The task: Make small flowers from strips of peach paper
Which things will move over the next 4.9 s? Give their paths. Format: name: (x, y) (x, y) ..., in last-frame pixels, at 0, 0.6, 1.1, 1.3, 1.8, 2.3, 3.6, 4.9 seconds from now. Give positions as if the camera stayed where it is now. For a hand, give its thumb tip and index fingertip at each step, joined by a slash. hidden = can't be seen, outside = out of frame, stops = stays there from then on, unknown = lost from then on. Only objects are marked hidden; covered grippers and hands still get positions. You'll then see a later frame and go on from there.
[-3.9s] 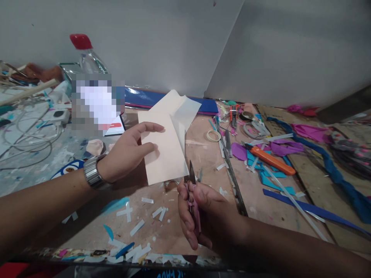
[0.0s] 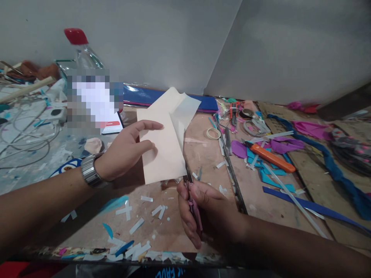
pink thread snips: (192, 198) (188, 193) (188, 197) (189, 199) (189, 200) (189, 199) (190, 191) (192, 195)
right hand: (190, 182)/(183, 197) (186, 186)/(172, 195) (188, 188)/(178, 202) (191, 189)/(180, 204) (190, 189)/(182, 205) (190, 190)/(183, 206) (191, 185)/(173, 193) (195, 191)/(178, 205)

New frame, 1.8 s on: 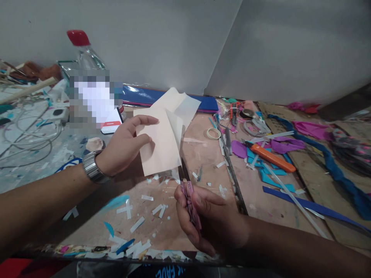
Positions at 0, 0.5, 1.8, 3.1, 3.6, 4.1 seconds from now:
pink thread snips: (190, 198) (189, 197) (191, 190) (192, 193) (193, 198) (192, 203)
left hand: (153, 140)/(158, 122) (153, 141)/(157, 123) (158, 137)/(161, 126) (159, 139)/(162, 129) (158, 138)/(160, 127) (157, 138)/(158, 124)
right hand: (190, 187)/(182, 203) (191, 188)/(183, 204) (191, 183)/(173, 191) (195, 189)/(178, 204) (194, 194)/(182, 209) (195, 207)/(186, 220)

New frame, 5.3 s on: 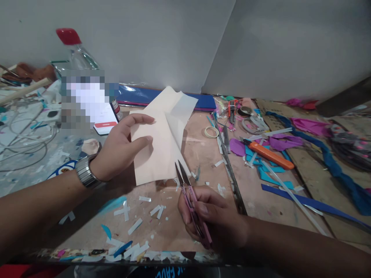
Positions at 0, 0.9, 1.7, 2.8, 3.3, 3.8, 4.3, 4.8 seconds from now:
pink thread snips: (192, 203) (192, 200) (188, 217) (192, 213) (196, 208) (196, 206) (196, 205) (193, 204)
left hand: (153, 138)/(152, 122) (153, 137)/(151, 122) (155, 142)/(155, 124) (157, 140)/(158, 129) (158, 144)/(159, 130) stops
right hand: (196, 203)/(186, 221) (193, 198)/(186, 218) (191, 225)/(186, 241) (192, 216)/(184, 228) (195, 208)/(187, 222) (196, 205)/(186, 220) (194, 200)/(185, 217) (191, 197)/(183, 215)

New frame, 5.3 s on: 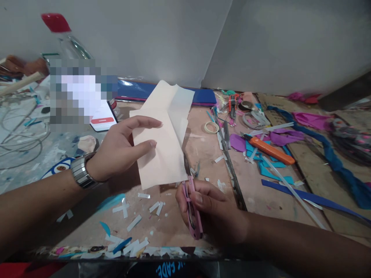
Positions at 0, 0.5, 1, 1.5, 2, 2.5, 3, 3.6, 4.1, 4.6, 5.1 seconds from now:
pink thread snips: (192, 198) (192, 198) (191, 197) (191, 197) (193, 195) (190, 192) (180, 195) (178, 194) (177, 191) (178, 196) (180, 198)
right hand: (190, 194)/(182, 210) (190, 194)/(182, 210) (189, 193)/(183, 209) (188, 191)/(183, 209) (191, 190)/(184, 209) (190, 186)/(181, 205) (182, 194)/(165, 206) (179, 194)/(170, 214) (180, 196)/(169, 212) (180, 208)/(169, 213) (180, 209)/(172, 219)

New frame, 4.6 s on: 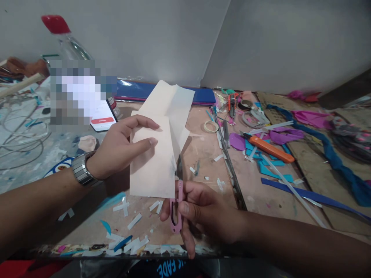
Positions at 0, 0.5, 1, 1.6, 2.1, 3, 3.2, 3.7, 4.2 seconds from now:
pink thread snips: (177, 194) (179, 196) (180, 197) (181, 196) (180, 197) (181, 198) (180, 199) (180, 204) (181, 210)
right hand: (179, 205)/(169, 210) (179, 207)/(172, 217) (178, 205)/(171, 220) (180, 205)/(172, 214) (179, 202)/(173, 217) (178, 205)/(175, 216) (179, 205)/(176, 213) (177, 211)/(174, 235) (178, 215)/(174, 239)

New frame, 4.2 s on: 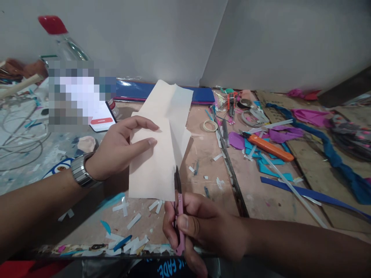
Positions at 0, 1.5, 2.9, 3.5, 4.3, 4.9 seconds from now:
pink thread snips: (180, 209) (180, 203) (181, 197) (181, 195) stops
left hand: (156, 138)/(156, 130) (157, 140)/(156, 131) (159, 142)/(159, 133) (160, 144)/(160, 135) stops
right hand: (177, 214)/(173, 238) (180, 209)/(171, 213) (181, 202)/(174, 213) (180, 201)/(174, 210) (177, 197)/(175, 205) (177, 200)/(176, 210)

